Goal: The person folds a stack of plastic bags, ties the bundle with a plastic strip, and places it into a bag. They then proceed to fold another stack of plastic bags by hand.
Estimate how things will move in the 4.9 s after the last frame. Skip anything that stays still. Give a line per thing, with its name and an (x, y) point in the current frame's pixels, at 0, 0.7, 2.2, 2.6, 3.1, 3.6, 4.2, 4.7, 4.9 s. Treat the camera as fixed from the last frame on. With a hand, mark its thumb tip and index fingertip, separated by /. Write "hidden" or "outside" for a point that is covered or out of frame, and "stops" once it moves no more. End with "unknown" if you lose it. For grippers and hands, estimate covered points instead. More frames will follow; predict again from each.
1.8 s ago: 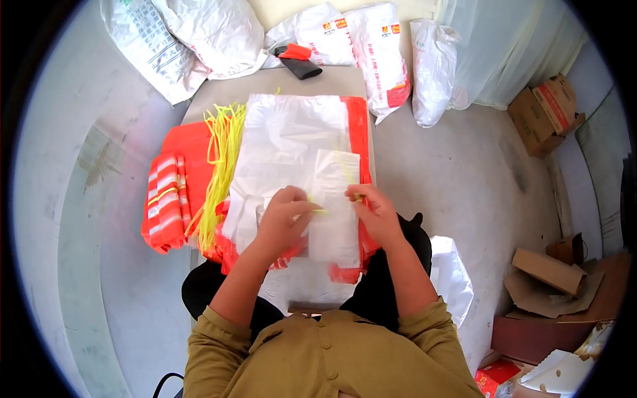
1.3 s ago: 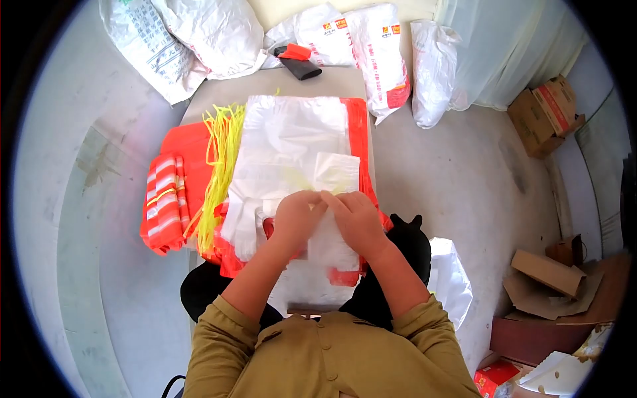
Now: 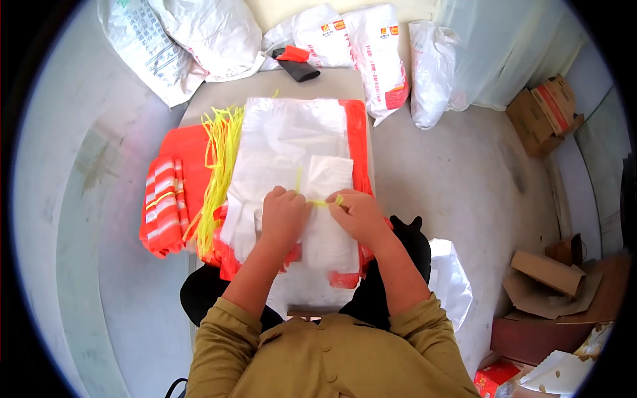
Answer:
folded bundle of white plastic bags: (327, 213) (334, 226) (332, 221) (331, 221) (332, 222) (334, 222) (314, 238) (330, 226) (329, 230)
yellow plastic tie strip: (320, 203) (329, 200) (331, 211) (331, 211) (332, 210) (332, 209) (313, 227) (329, 219) (315, 222)
left hand: (307, 206)/(300, 209) (339, 221)/(342, 211) (323, 213)/(324, 212) (323, 213)/(323, 210) (324, 212)/(323, 210) (315, 209)/(312, 197) (301, 252)/(308, 238) (325, 263)/(326, 246) (323, 266)/(326, 251)
right hand: (335, 205)/(340, 207) (333, 214)/(336, 208) (336, 216)/(330, 210) (339, 216)/(335, 213) (339, 216)/(333, 212) (353, 223)/(352, 204) (341, 232)/(344, 201) (348, 229)/(358, 198) (328, 247)/(326, 218)

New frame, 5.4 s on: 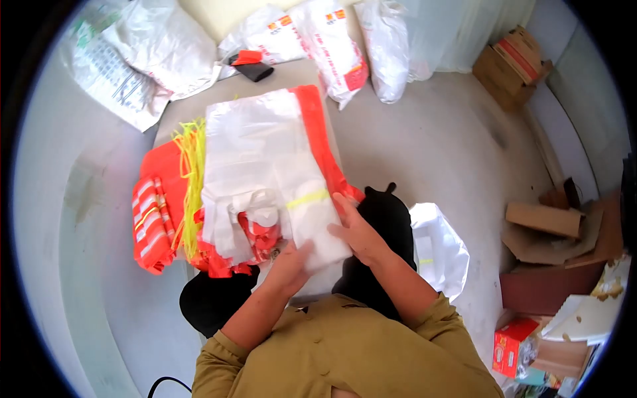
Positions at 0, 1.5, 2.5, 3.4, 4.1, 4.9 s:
folded bundle of white plastic bags: (311, 209) (418, 261) (423, 261) hidden hidden hidden
yellow plastic tie strip: (308, 199) (418, 262) (423, 261) hidden hidden hidden
left hand: (312, 241)/(318, 230) (310, 300)/(307, 295) (312, 299)/(307, 295) (304, 301)/(301, 299) (302, 289)/(300, 286) (306, 289)/(310, 287)
right hand: (329, 227)/(335, 196) (413, 281)/(418, 272) (410, 284)/(409, 278) (425, 231)/(424, 227) (304, 198)/(281, 181) (294, 185)/(284, 181)

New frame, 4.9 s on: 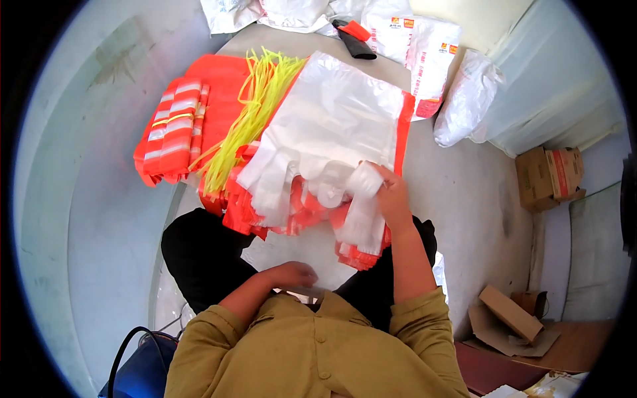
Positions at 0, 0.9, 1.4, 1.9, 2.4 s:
flat stack of white plastic bags: (330, 127) (336, 125) (336, 135) stops
left hand: (313, 280)/(315, 279) (270, 156)/(286, 143) (274, 176)/(263, 162) (347, 217)/(352, 168) (312, 177)/(319, 155)
right hand: (372, 181)/(365, 172) (402, 160)/(391, 154) (388, 203)/(383, 194) (383, 223)/(379, 211) (397, 217)/(387, 201)

